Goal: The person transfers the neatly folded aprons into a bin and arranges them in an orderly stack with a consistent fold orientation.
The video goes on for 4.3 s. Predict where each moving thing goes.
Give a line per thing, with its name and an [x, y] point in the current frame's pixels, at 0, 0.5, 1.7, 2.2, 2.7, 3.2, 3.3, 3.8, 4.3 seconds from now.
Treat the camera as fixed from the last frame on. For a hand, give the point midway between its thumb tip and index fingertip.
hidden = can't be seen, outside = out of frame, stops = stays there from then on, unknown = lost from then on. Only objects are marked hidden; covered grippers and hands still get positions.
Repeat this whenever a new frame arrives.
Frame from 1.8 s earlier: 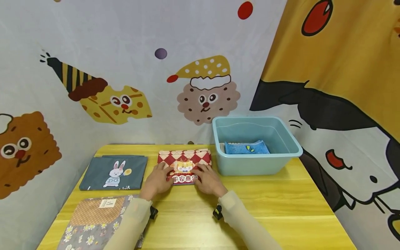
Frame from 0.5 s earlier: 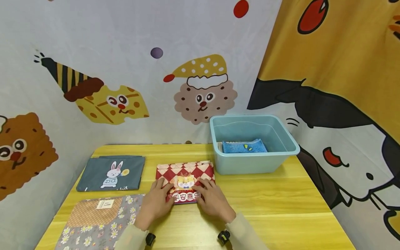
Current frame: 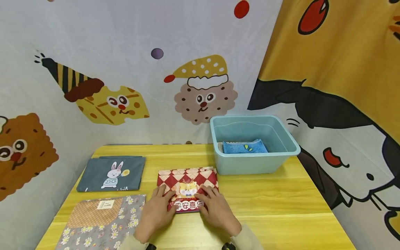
red and cream checkered apron: [188, 190] [190, 196] [191, 194] [191, 193] [191, 193] [190, 196] [190, 197] [192, 197] [195, 194]
left hand: [177, 200] [179, 207] [164, 192] [165, 195] [165, 196] [165, 195] [165, 195] [165, 187] [166, 186]
right hand: [197, 200] [201, 209] [216, 192] [216, 194] [218, 195] [215, 195] [216, 195] [219, 188] [227, 185]

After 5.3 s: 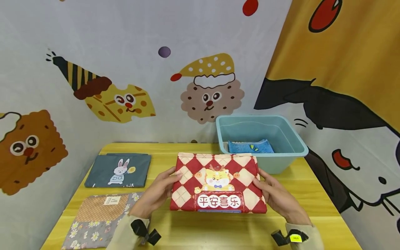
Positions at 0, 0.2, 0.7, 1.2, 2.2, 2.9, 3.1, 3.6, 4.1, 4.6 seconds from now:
red and cream checkered apron: [217, 183] [222, 178] [231, 165] [239, 153] [252, 137] [260, 129] [261, 129] [259, 128] [249, 147] [249, 147]
left hand: [184, 171] [187, 166] [197, 154] [206, 144] [220, 130] [230, 123] [231, 123] [229, 122] [222, 120] [220, 122]
right hand: [256, 173] [260, 169] [268, 157] [274, 147] [285, 130] [291, 123] [291, 121] [288, 122] [290, 123] [280, 124]

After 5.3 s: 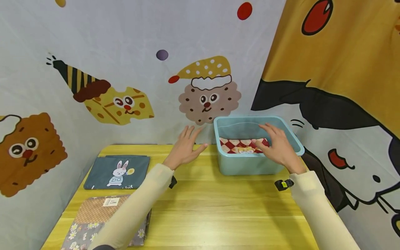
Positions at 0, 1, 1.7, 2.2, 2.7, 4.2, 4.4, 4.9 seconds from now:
gray floral apron with tan pocket: [107, 221] [107, 221] [107, 221] [107, 221] [107, 221] [117, 221] [122, 220] [134, 218]
left hand: [206, 136] [174, 155] [150, 169] [130, 184] [115, 199] [122, 211] [125, 211] [136, 211]
right hand: [258, 134] [222, 151] [196, 166] [175, 182] [153, 204] [146, 228] [149, 228] [163, 224]

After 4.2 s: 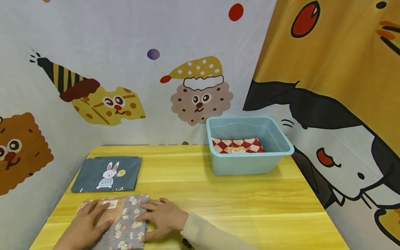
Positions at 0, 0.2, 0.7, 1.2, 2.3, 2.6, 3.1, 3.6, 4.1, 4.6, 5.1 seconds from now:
gray floral apron with tan pocket: [106, 224] [112, 223] [124, 220] [138, 217] [165, 208] [172, 205] [185, 201] [194, 199] stops
left hand: [112, 214] [115, 213] [127, 213] [138, 210] [163, 200] [171, 198] [182, 194] [191, 193] [193, 194] [175, 188] [165, 190]
right hand: [137, 231] [141, 230] [154, 226] [166, 222] [191, 211] [199, 209] [209, 205] [218, 203] [223, 198] [226, 188] [229, 190]

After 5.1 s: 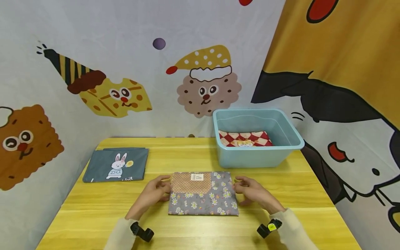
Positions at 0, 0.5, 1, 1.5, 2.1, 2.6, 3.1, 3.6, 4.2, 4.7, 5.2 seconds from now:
gray floral apron with tan pocket: [202, 193] [203, 193] [203, 192] [202, 193] [204, 190] [204, 187] [206, 182] [214, 174] [227, 159] [240, 146] [248, 134]
left hand: [171, 182] [173, 184] [173, 186] [175, 187] [176, 183] [173, 177] [173, 171] [180, 163] [191, 147] [203, 131] [213, 121]
right hand: [236, 184] [233, 185] [233, 187] [229, 187] [231, 183] [234, 178] [239, 173] [249, 164] [263, 151] [275, 138] [281, 127]

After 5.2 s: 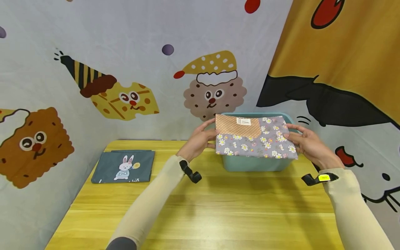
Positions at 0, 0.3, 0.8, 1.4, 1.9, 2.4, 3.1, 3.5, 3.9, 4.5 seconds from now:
gray floral apron with tan pocket: [254, 136] [259, 130] [260, 126] [253, 141] stops
left hand: [219, 124] [225, 119] [230, 115] [228, 116] [228, 117] [224, 126] [204, 138] [189, 140] [172, 138] [147, 141]
right hand: [286, 130] [290, 124] [289, 118] [294, 120] [280, 125] [264, 132] [239, 142] [225, 147] [211, 151] [191, 158]

